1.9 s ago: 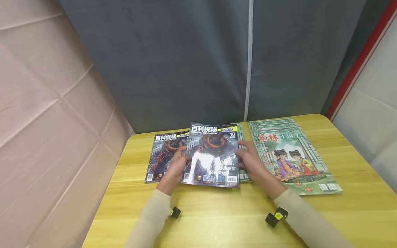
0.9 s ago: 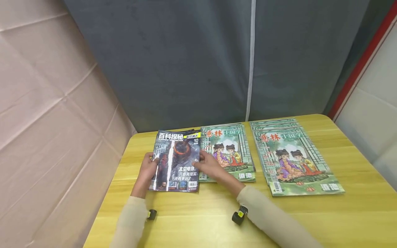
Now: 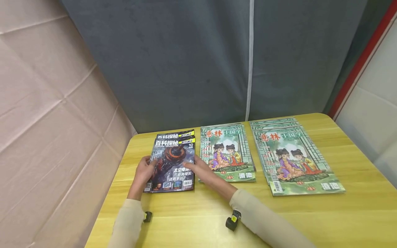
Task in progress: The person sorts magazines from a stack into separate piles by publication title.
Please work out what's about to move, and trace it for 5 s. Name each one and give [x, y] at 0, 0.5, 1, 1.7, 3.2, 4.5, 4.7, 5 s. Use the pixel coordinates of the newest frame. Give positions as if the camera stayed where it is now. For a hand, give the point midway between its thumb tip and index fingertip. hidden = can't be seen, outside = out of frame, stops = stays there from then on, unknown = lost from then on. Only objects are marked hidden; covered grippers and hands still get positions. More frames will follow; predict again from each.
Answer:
green illustrated magazine: [227, 153] [227, 153] [227, 153] [227, 153] [225, 152] [225, 148] [226, 145] [235, 144]
left hand: [151, 159] [154, 161] [160, 155] [197, 149] [209, 146] [203, 143] [203, 141] [209, 141]
right hand: [187, 158] [187, 159] [195, 154] [239, 142] [242, 146] [245, 143] [249, 138] [261, 131]

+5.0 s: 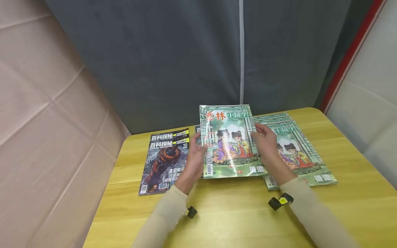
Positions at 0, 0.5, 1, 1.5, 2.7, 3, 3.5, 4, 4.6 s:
green illustrated magazine: [230, 141] [259, 147] [286, 157] [290, 159] stops
dark science magazine: [198, 130] [198, 130] [198, 130] [198, 130] [198, 130] [198, 130] [198, 130] [221, 149] [221, 151]
left hand: [204, 140] [233, 145] [262, 155] [272, 159] [265, 159] [249, 154] [208, 143] [202, 145] [199, 142]
right hand: [255, 128] [283, 128] [306, 134] unknown

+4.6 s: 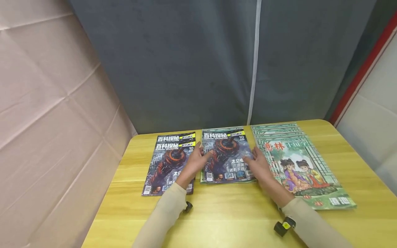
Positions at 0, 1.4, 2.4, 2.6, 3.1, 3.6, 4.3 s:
dark science magazine: [227, 156] [188, 167] [169, 178] stops
left hand: [206, 146] [168, 158] [156, 168] [153, 170] [153, 173] [153, 174] [165, 155]
right hand: [251, 153] [210, 168] [187, 176] [187, 178] [188, 180] [189, 178] [227, 155]

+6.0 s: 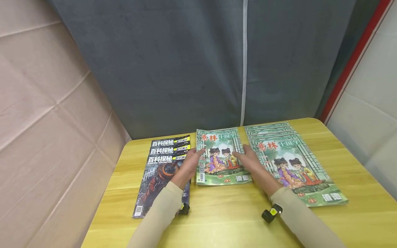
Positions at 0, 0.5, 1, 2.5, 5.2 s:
green illustrated magazine: [221, 157] [221, 156] [220, 155] [287, 171] [294, 177]
left hand: [200, 149] [200, 151] [197, 150] [260, 168] [266, 183]
right hand: [240, 149] [238, 151] [242, 148] [306, 156] unknown

